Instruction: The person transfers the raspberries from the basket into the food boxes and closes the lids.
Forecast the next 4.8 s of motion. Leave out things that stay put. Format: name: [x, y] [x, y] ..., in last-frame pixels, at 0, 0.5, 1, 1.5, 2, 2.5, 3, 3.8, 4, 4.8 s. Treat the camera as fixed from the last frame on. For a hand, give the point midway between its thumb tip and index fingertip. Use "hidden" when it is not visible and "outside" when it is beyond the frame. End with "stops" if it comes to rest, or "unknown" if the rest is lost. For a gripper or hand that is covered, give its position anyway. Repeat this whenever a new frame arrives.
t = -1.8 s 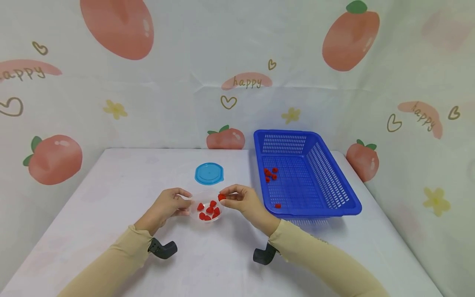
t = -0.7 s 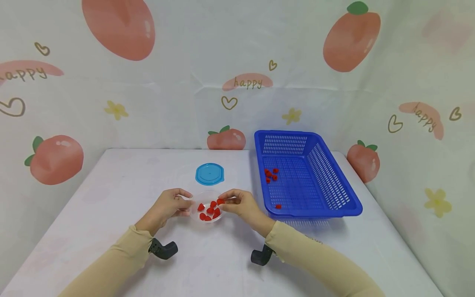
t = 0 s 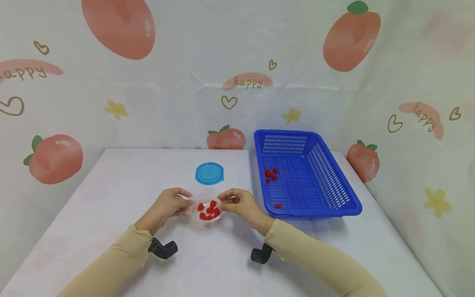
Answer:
red raspberry: [275, 177] [275, 177] [275, 177] [275, 177] [275, 177] [274, 177] [274, 176] [277, 159] [276, 152] [264, 150]
right hand: [217, 204] [217, 203] [236, 176] [274, 139] [276, 158] [272, 174] [272, 177] [275, 160] [274, 153] [261, 150]

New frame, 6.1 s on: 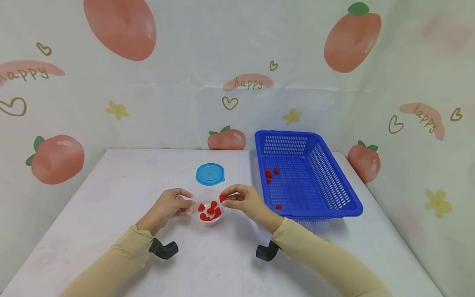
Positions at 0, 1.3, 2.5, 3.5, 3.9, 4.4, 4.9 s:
red raspberry: [223, 198] [215, 215] hidden hidden hidden hidden hidden
right hand: [219, 199] [218, 206] [261, 145] [280, 155] [275, 164] [274, 172] [275, 171]

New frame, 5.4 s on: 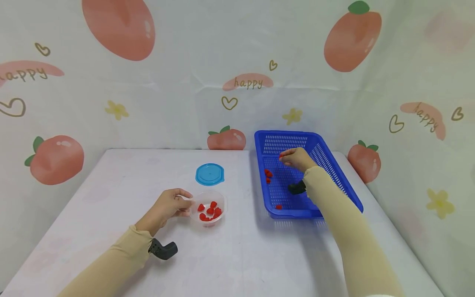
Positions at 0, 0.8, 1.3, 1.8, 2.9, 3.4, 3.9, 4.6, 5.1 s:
red raspberry: [281, 156] [279, 145] [267, 149] [244, 167] [221, 202] [220, 203] [212, 212] hidden hidden
right hand: [278, 158] [277, 144] [264, 150] [241, 170] [218, 204] [217, 205] [216, 205] [220, 202] [257, 150]

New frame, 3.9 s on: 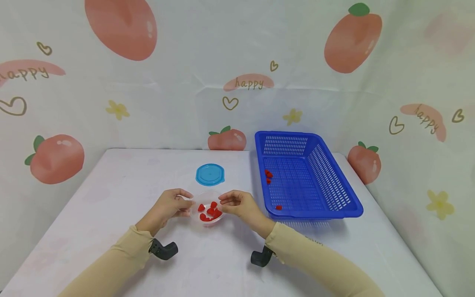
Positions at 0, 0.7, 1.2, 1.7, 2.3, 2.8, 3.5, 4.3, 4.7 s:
red raspberry: [269, 176] [269, 176] [269, 176] [269, 176] [269, 176] [269, 176] [270, 175] [271, 172] [273, 153]
right hand: [216, 205] [220, 202] [258, 150] [273, 138] [272, 163] [268, 173] [268, 177] [270, 172] [272, 155]

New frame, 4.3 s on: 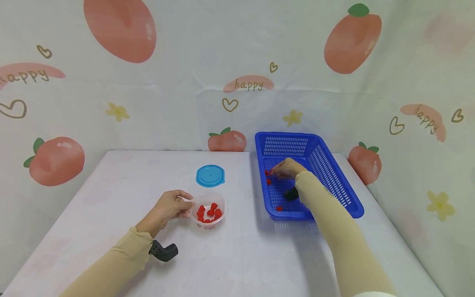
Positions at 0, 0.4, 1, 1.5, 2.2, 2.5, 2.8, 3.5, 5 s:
red raspberry: [271, 173] [274, 154] [260, 155] [228, 186] [222, 204] [221, 205] [217, 211] hidden hidden
right hand: [270, 173] [272, 156] [257, 157] [224, 188] [218, 206] [218, 207] [218, 207] [227, 196] [267, 175]

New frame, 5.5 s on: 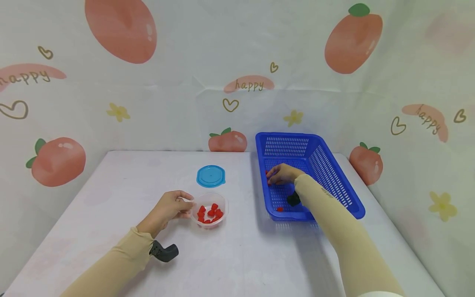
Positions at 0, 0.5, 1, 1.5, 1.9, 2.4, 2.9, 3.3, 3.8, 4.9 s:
red raspberry: [269, 181] [270, 179] [275, 162] [273, 149] [252, 166] [228, 197] [224, 205] [223, 206] [223, 205] [217, 211]
right hand: [266, 182] [267, 181] [273, 163] [271, 150] [250, 168] [224, 198] [220, 207] [219, 208] [219, 208] [238, 177]

